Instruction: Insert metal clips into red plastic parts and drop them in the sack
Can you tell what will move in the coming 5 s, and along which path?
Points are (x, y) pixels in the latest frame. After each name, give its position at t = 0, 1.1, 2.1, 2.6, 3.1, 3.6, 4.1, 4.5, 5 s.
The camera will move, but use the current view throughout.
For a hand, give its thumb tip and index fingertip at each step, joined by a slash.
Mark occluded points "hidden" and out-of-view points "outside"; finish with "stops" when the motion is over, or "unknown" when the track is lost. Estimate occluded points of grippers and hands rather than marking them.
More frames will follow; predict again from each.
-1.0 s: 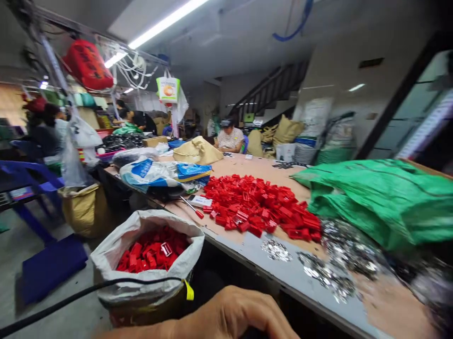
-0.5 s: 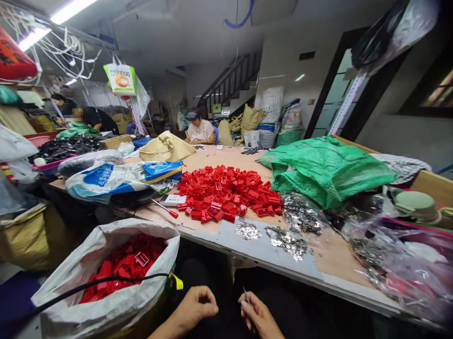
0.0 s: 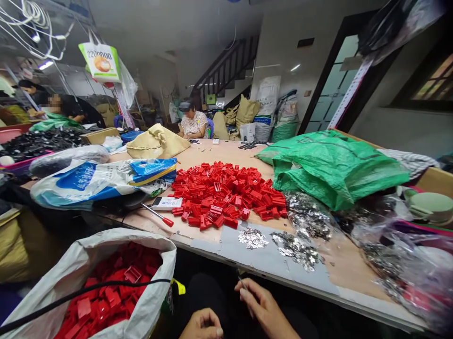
small yellow-handled screwdriver: (241, 283) (266, 275) (270, 263) (272, 258) (270, 252) (251, 258) (255, 259) (260, 258) (259, 264)
red plastic housing: hidden (245, 278) (237, 260) (237, 259) (237, 260) (237, 263) (238, 265) (239, 265) (246, 278)
small metal clip: hidden hidden hidden (263, 258) (260, 251) (244, 257) (245, 259) hidden hidden
left hand: (222, 328)/(217, 327) (246, 275)/(244, 269) (244, 268)/(235, 251) (244, 267)/(233, 254) (243, 267)/(237, 254) (242, 266)/(241, 256) (244, 269)/(242, 257) (245, 271)/(242, 257) (250, 281)/(253, 267)
right hand: (241, 285)/(237, 291) (260, 276)/(252, 270) (271, 243)/(268, 244) (272, 259)/(268, 257) (262, 252)/(261, 254) (247, 258)/(243, 264) (249, 258)/(245, 261) (249, 258)/(248, 263) (250, 267)/(256, 269)

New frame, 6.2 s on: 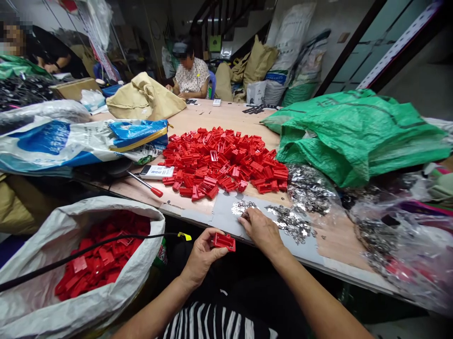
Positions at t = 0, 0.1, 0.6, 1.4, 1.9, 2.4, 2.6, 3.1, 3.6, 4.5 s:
small yellow-handled screwdriver: hidden hidden hidden (254, 219) (262, 219) (264, 220) (258, 221) (255, 231) (257, 234) (238, 232)
red plastic housing: (224, 242) (223, 242) (226, 241) (227, 232) (227, 231) (227, 231) (229, 231) (232, 230) (234, 231) (227, 223)
left hand: (228, 248)/(224, 235) (227, 248)/(222, 235) (229, 246)/(224, 234) (229, 236)/(226, 221) (229, 234)/(226, 216) (230, 234)/(227, 216) (232, 235)/(229, 217) (235, 236)/(233, 217) (235, 236)/(235, 216) (233, 230)/(237, 214)
right hand: (243, 217)/(245, 217) (243, 218)/(244, 217) (247, 217)/(247, 218) (251, 220)/(248, 219) (256, 219)/(254, 220) (259, 220)/(255, 220) (255, 222)/(253, 222) (243, 231)/(248, 229) (244, 228)/(248, 230) (243, 233)/(235, 230)

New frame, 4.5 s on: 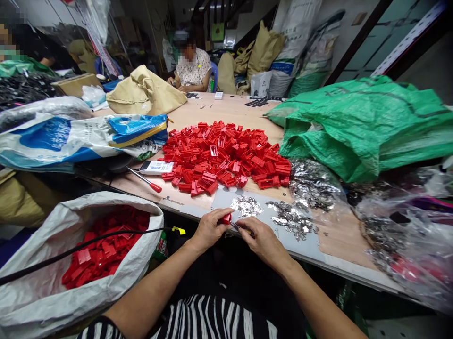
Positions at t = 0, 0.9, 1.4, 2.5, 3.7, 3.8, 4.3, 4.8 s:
small yellow-handled screwdriver: (237, 228) (234, 226) (243, 221) (230, 226) hidden hidden (213, 196) (248, 243)
red plastic housing: (226, 218) (227, 219) (221, 222) (219, 228) hidden hidden hidden hidden
red plastic housing: hidden hidden hidden hidden hidden hidden (208, 193) (227, 229)
left hand: (231, 225)/(236, 209) (230, 225)/(235, 212) (231, 226)/(227, 217) (213, 217)/(219, 219) (192, 221)/(206, 223) (194, 221)/(208, 224) (198, 218)/(202, 215) (231, 236)/(226, 215)
right hand: (242, 228)/(234, 225) (240, 227)/(235, 227) (244, 227)/(238, 224) (231, 233)/(222, 221) (206, 190)/(203, 187) (211, 192)/(206, 187) (209, 198)/(205, 193) (241, 246)/(232, 235)

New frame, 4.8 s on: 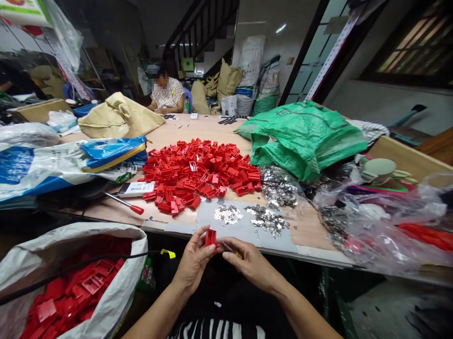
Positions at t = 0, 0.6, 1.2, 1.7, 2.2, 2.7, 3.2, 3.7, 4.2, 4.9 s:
small yellow-handled screwdriver: (230, 248) hidden hidden hidden (249, 226) (243, 237) (244, 242) (231, 244) (233, 242) (236, 241)
red plastic housing: (211, 238) (215, 245) (216, 246) (215, 247) (216, 242) (212, 244) stops
small metal clip: hidden hidden hidden hidden (241, 225) (234, 233) (233, 239) (224, 244) (224, 242) hidden
left hand: (214, 244)/(209, 225) (218, 250)/(213, 232) (219, 250)/(213, 234) (216, 249)/(213, 234) (221, 249)/(218, 229) (208, 237)/(210, 230) (223, 250)/(213, 238) (225, 252)/(218, 240) (221, 248)/(215, 237) (223, 252)/(218, 240)
right hand: (225, 251)/(216, 243) (261, 224)/(259, 223) (258, 226)/(253, 223) (254, 222)/(250, 221) (243, 228)/(241, 228) (237, 235)/(234, 235) (235, 242)/(233, 243) (227, 246)/(221, 248) (225, 242)/(226, 246) (226, 242)/(231, 245)

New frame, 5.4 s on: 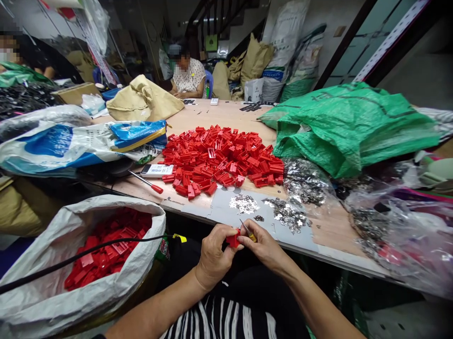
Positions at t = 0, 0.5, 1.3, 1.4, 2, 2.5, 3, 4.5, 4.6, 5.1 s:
small yellow-handled screwdriver: (250, 234) (252, 237) (249, 219) (248, 219) (244, 218) (240, 216) (242, 222) hidden hidden hidden
red plastic housing: (234, 239) (233, 242) (225, 232) (222, 230) (220, 231) (220, 228) (224, 227) hidden hidden hidden
left hand: (240, 243)/(239, 233) (242, 248)/(238, 236) (231, 236)/(221, 227) (229, 234)/(220, 226) (228, 235)/(220, 227) (228, 231)/(220, 223) (230, 231)/(225, 222) unknown
right hand: (237, 235)/(244, 237) (240, 238)/(244, 238) (240, 222)/(240, 221) (243, 214)/(241, 212) (240, 214)/(240, 215) (230, 216)/(233, 220) (230, 221)/(235, 221) unknown

